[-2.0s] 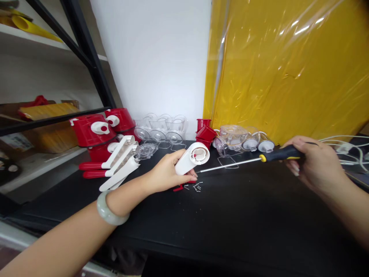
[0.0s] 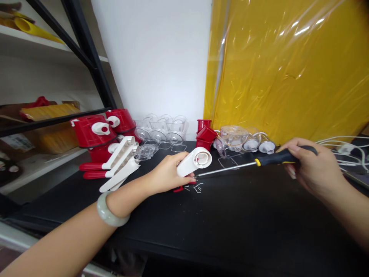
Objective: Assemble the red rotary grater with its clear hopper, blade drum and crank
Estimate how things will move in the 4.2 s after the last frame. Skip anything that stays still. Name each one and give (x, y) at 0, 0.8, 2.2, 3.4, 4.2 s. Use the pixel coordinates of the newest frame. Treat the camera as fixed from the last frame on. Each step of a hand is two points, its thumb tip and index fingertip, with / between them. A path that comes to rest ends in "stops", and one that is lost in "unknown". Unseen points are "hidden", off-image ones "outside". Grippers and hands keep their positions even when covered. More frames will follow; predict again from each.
white plastic crank handle: (194, 162) (193, 161) (194, 163) (189, 155) (192, 159)
left hand: (196, 181)/(193, 168) (194, 180)/(193, 168) (191, 180)/(192, 169) (194, 178)/(191, 160) (192, 177)/(192, 166)
right hand: (282, 146)/(281, 154) (283, 147)/(282, 154) (276, 153)/(275, 156) (283, 147)/(280, 152) (282, 147)/(280, 153)

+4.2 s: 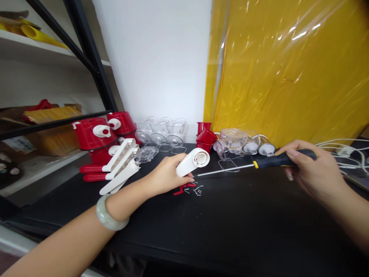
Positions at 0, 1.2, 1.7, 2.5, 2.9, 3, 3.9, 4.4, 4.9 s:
white plastic crank handle: (192, 162) (184, 153) (186, 153) (186, 153) (186, 153) (186, 152) (184, 151) (180, 149) (178, 149)
black and yellow screwdriver: (256, 164) (279, 149) (276, 152) (275, 153) (275, 152) (275, 152) (270, 149) (256, 145) (248, 146)
left hand: (192, 180)/(192, 168) (186, 156)/(187, 153) (189, 158)/(191, 152) (190, 158)/(191, 153) (190, 158)/(191, 152) (189, 158)/(191, 151) (188, 158)/(189, 145) (186, 154)/(185, 148) (184, 153)/(183, 144)
right hand: (281, 150)/(280, 155) (326, 148)/(326, 151) (327, 149)/(323, 152) (328, 149)/(323, 152) (326, 148)/(321, 151) (325, 148)/(321, 152) (314, 145)/(305, 148) (304, 141)/(286, 141) (279, 149)/(273, 151)

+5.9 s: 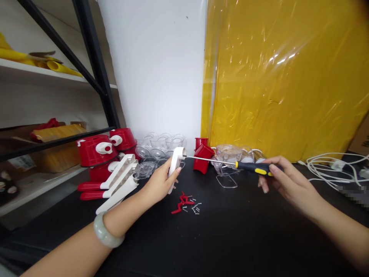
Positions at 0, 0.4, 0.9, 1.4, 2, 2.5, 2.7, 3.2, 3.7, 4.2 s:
black and yellow screwdriver: (237, 165) (236, 165) (237, 166) (240, 162) (242, 170) (238, 174) stops
left hand: (180, 170)/(180, 161) (181, 171)/(180, 164) (181, 172)/(181, 162) (182, 170)/(183, 161) (178, 173)/(178, 157) (174, 174)/(175, 159) stops
right hand: (270, 167)/(265, 166) (269, 169)/(268, 165) (270, 166)/(268, 171) (269, 150)/(269, 161) (277, 172)/(275, 171) (270, 174)/(267, 180) (269, 179)/(267, 172) (262, 183)/(264, 179) (264, 178)/(263, 188) (268, 173)/(264, 181)

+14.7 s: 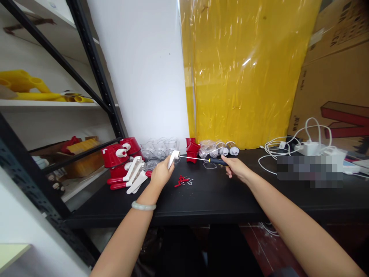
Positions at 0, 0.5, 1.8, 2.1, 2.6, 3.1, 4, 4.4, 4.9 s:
white plastic crank handle: (174, 158) (173, 156) (171, 157) (171, 157) (172, 157) (166, 156) (173, 156) stops
black and yellow screwdriver: (209, 160) (210, 161) (207, 159) (208, 159) (208, 157) (224, 155) (224, 156) (219, 155) (215, 155)
left hand: (173, 165)/(171, 156) (173, 163)/(171, 152) (171, 163)/(169, 154) (172, 163)/(169, 154) (172, 161)/(169, 155) (167, 158)/(168, 155) (172, 161)/(173, 159) stops
right hand: (220, 156)/(222, 166) (221, 156)/(223, 167) (220, 157)/(224, 167) (220, 156)/(227, 169) (221, 156)/(222, 156) (239, 147)/(242, 154) (238, 148)/(241, 156) (235, 148)/(235, 153) (231, 150)/(230, 152)

